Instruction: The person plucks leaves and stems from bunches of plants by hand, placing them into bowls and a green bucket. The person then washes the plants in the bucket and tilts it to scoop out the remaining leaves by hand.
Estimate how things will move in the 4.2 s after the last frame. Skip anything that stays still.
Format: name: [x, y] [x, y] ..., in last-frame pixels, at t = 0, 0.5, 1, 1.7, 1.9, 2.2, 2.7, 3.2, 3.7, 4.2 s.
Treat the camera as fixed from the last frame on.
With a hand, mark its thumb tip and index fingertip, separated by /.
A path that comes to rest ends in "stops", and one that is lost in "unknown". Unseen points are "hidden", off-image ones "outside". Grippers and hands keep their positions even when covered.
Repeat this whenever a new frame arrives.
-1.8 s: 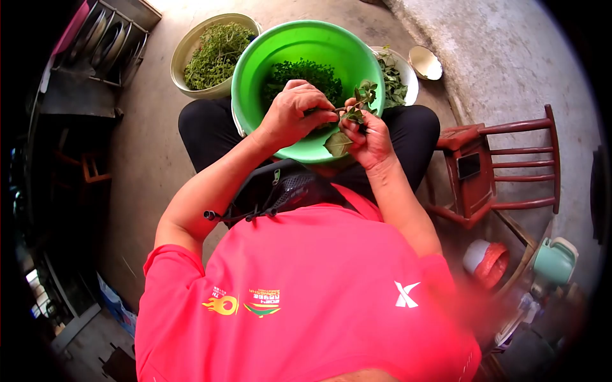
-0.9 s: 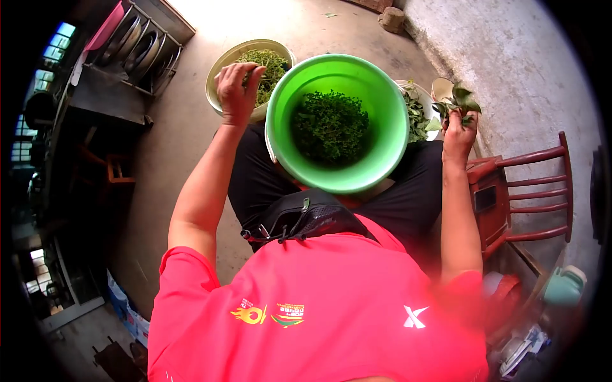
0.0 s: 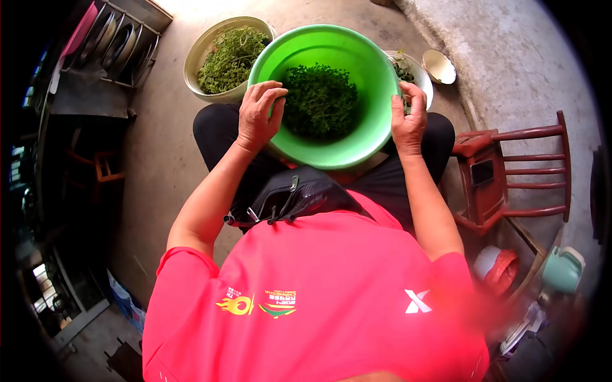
bunch of green berry sprigs: hidden hidden hidden hidden [320, 103] [330, 102] [317, 111] [303, 102] [309, 93] [310, 95]
left hand: [281, 99]/[285, 91] [278, 107]/[280, 103] [279, 109]/[281, 105] [280, 115]/[281, 109] [280, 115]/[282, 110] [285, 108]/[286, 105] [308, 100]/[320, 107] [278, 92]/[281, 91] [280, 86]/[288, 80] [270, 88]/[288, 73]
right hand: [394, 97]/[402, 85] [312, 110]/[325, 74] [331, 106]/[337, 99] [320, 107]/[322, 82] [329, 104]/[330, 91] [341, 108]/[341, 99] [325, 137]/[324, 122] [356, 118]/[354, 112] [359, 106]/[361, 96] [343, 89]/[348, 76]

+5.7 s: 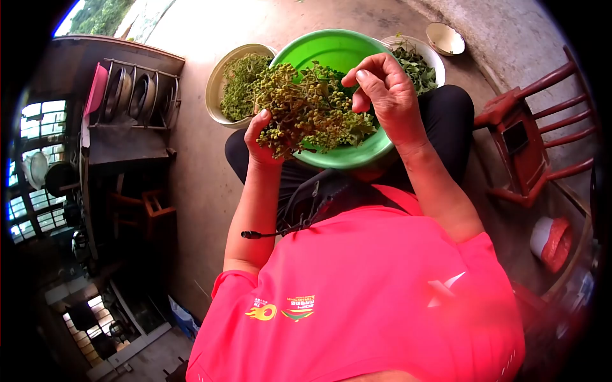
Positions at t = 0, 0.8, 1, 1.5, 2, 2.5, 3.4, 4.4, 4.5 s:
bunch of green berry sprigs: [304, 110] [307, 115] [304, 114] [311, 111] [317, 112] [308, 111] [305, 107] [292, 94] [290, 95]
left hand: [263, 112]/[285, 88] [254, 116]/[285, 92] [255, 116]/[286, 90] [267, 112]/[295, 90] [280, 114]/[298, 91] [267, 115]/[290, 86] [271, 106]/[283, 82] [245, 101]/[262, 79] [241, 103]/[256, 82]
right hand: [361, 74]/[355, 72] [329, 96]/[327, 89] [327, 97]/[325, 88] [335, 86]/[338, 85] [350, 82]/[352, 87] [325, 66]/[314, 72] [316, 85]/[320, 79] [346, 118]/[359, 111] [354, 108]/[361, 107]

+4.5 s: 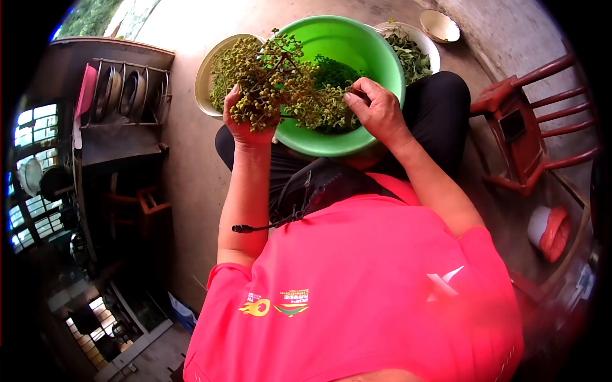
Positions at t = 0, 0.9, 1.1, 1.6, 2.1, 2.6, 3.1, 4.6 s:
bunch of green berry sprigs: [282, 83] [285, 72] [292, 64] [292, 55] [240, 59] [144, 60] [178, 63] [221, 65]
handful of plucked leaves: hidden hidden hidden hidden [341, 117] [370, 124] [369, 127] [343, 74]
left hand: [231, 94]/[246, 71] [259, 74]/[256, 62] [297, 75]/[282, 57] [298, 68]/[287, 61] [218, 61]/[214, 65] [119, 79]/[128, 68] [158, 67]/[157, 72] [222, 75]/[213, 70]
right hand: [348, 95]/[356, 94] [314, 52]/[323, 64] [302, 59]/[312, 61] [299, 71]/[309, 71] [321, 93]/[337, 103] [359, 103]/[364, 115] [359, 106]/[365, 118] [339, 57]/[338, 58]

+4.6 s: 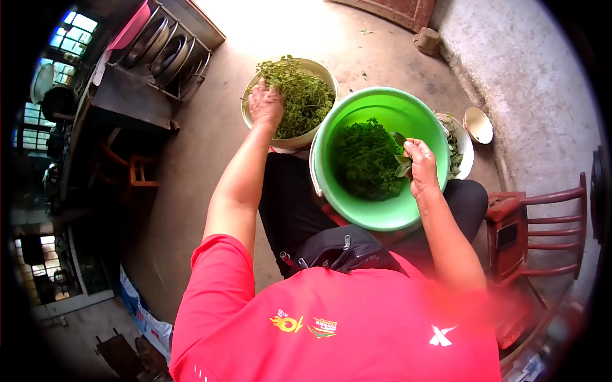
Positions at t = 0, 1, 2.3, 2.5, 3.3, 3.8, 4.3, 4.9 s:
handful of plucked leaves: [404, 159] [410, 187] [416, 196] [416, 194] [427, 169] [396, 196] [409, 207] hidden
leafy bunch of green berry sprigs: hidden hidden [382, 163] [379, 160] [375, 168] [372, 166] [364, 162] [360, 160]
left hand: [282, 94]/[275, 85] [257, 79]/[251, 77] [368, 173]/[373, 159] [362, 169]/[360, 152] [358, 174]/[360, 158] [363, 169]/[364, 155] [351, 152]/[350, 148] [350, 151]/[352, 152]
right hand: [407, 143]/[406, 143] [414, 172]/[412, 170] [427, 185]/[422, 182] [428, 183]/[423, 181] [437, 164]/[437, 159] [378, 173]/[389, 171] [413, 192]/[412, 184] [359, 173]/[366, 168]

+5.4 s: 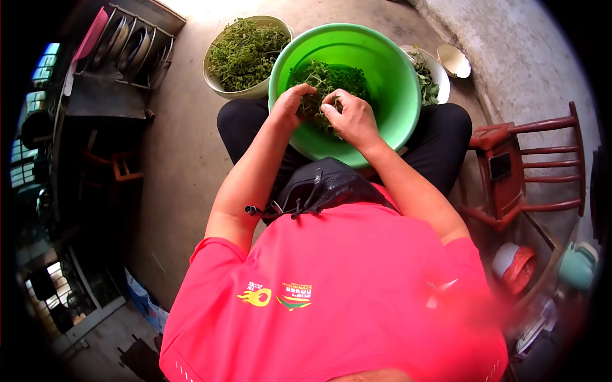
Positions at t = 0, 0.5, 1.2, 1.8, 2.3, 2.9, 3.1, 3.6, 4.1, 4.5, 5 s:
handful of plucked leaves: hidden hidden [379, 114] hidden hidden hidden hidden [356, 102] [374, 140] [388, 119] [377, 109]
leafy bunch of green berry sprigs: [323, 94] [326, 89] [330, 94] [321, 99] [330, 104] [333, 105] [326, 105] [330, 107] [330, 106] [329, 102] [321, 109]
left hand: [312, 89]/[315, 91] [312, 92]/[315, 95] [307, 90]/[309, 86] [296, 92]/[305, 90] [322, 109]/[330, 93] [322, 103]/[333, 92] [317, 109]/[327, 97] [312, 106]/[329, 97] [299, 97]/[315, 88] [296, 100]/[309, 94] [303, 108]/[317, 105]
right hand: [323, 108]/[329, 104] [309, 109]/[315, 103] [377, 97]/[371, 92] [334, 83]/[338, 80] [333, 93]/[335, 99] [340, 88]/[339, 87] [331, 95]/[330, 89] [345, 76]/[342, 80] [371, 132]/[365, 131] [380, 89]/[380, 101] [336, 106]/[340, 101]

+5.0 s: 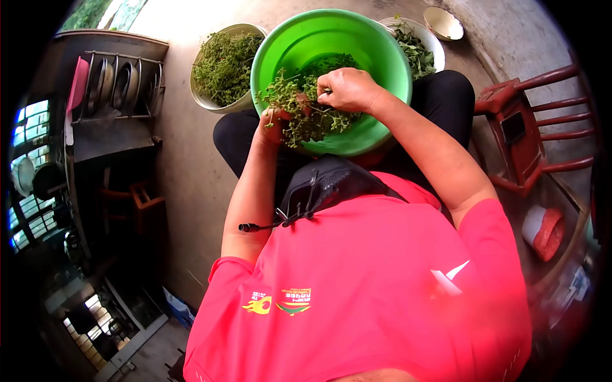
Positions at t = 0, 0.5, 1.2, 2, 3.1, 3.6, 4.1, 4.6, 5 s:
handful of plucked leaves: [363, 95] [344, 87] hidden hidden hidden hidden hidden hidden hidden
leafy bunch of green berry sprigs: [306, 107] [314, 106] [308, 101] [302, 100] [316, 92] [298, 76] [271, 66] [167, 55] [223, 56]
left hand: [286, 111]/[301, 104] [288, 111]/[304, 99] [261, 109]/[279, 98] [260, 103]/[275, 93] [316, 91]/[318, 83] [267, 70]/[279, 66] [225, 80]/[256, 57] [136, 75]/[151, 55] [218, 66]/[207, 63]
right hand: [321, 100]/[326, 94] [329, 67]/[330, 75] [409, 34]/[416, 23] [352, 77]/[353, 76] [322, 81]/[320, 78] [367, 66]/[361, 67] [356, 66]/[349, 68] [357, 92]/[354, 95] [359, 95]/[356, 97]

